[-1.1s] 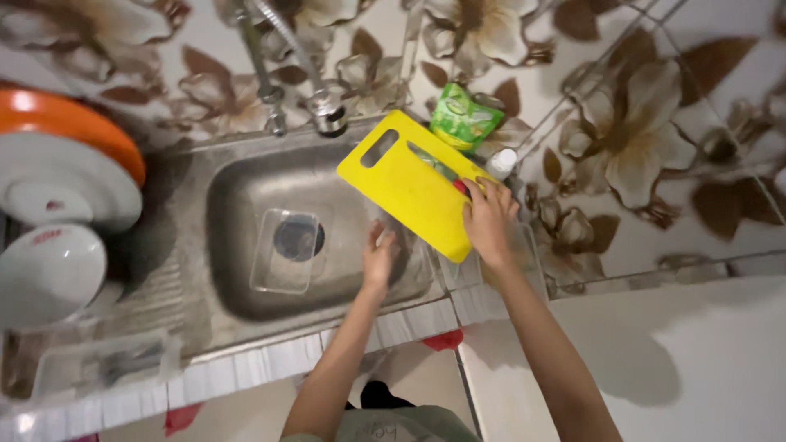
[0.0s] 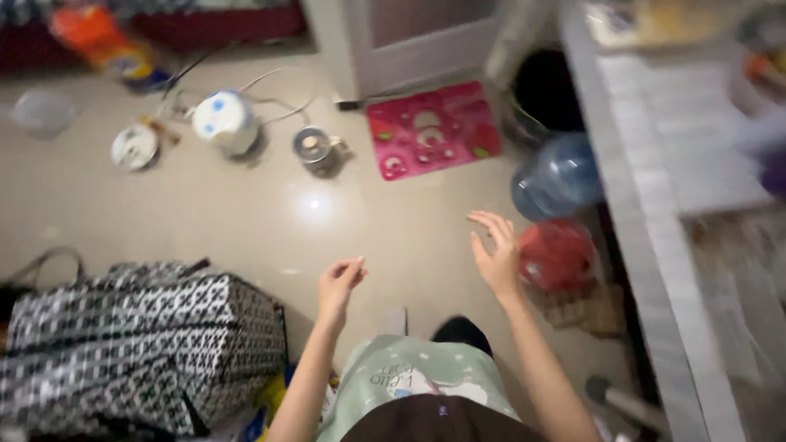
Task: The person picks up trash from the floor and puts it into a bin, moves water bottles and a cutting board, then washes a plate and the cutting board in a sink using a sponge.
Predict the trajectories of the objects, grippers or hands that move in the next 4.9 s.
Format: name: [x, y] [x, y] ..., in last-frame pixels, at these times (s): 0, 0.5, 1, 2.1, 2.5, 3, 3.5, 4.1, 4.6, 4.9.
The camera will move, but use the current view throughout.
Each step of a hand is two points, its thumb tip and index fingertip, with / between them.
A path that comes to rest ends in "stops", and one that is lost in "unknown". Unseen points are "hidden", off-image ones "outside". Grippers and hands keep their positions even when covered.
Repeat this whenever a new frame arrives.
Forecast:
white floral plate with spoon: [135, 147] [135, 147] [135, 147] [135, 147] [135, 147] [135, 147] [137, 152] [16, 94] [43, 88] [89, 126]
left hand: [359, 260]/[361, 264] [216, 198]/[229, 200] [90, 210]/[108, 206] outside outside [116, 152]/[115, 149] [125, 151]/[132, 150] outside/[18, 78] [40, 39]/[63, 58] [123, 82]/[137, 101]
right hand: [474, 235]/[471, 217] [319, 130]/[309, 124] [132, 80]/[119, 79] [80, 73]/[82, 65] [85, 144]/[97, 143] [160, 158]/[168, 160] [154, 157]/[167, 153] [47, 116]/[65, 109] [56, 128]/[86, 127] [73, 170]/[106, 176]

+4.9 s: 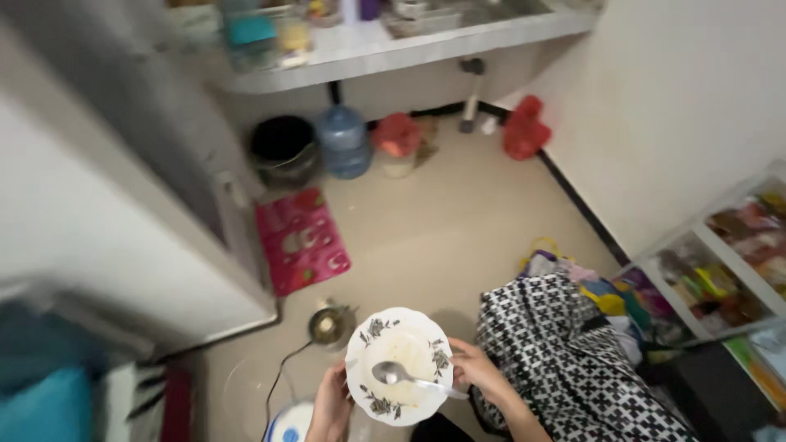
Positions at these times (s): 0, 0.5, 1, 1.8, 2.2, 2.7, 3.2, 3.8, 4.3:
white floral plate with spoon: [399, 366] [468, 196] [489, 98] outside [512, 1] [509, 5] [497, 15] [482, 25] [486, 12]
clear plastic container: hidden [474, 16] [474, 16] [474, 16] [474, 16] [472, 19] outside [480, 6] outside
left hand: [340, 363]/[355, 356] [420, 194]/[430, 193] [451, 93]/[460, 96] outside/[475, 4] [458, 32]/[454, 34] [453, 33]/[451, 35] outside [460, 23]/[457, 25] [474, 18]/[465, 18]
right hand: [449, 358]/[443, 342] [509, 202]/[503, 195] [523, 108]/[520, 111] [540, 10]/[537, 15] [536, 14]/[535, 17] [532, 12]/[529, 17] [517, 23]/[514, 27] [499, 33]/[496, 36] [509, 15]/[506, 10]

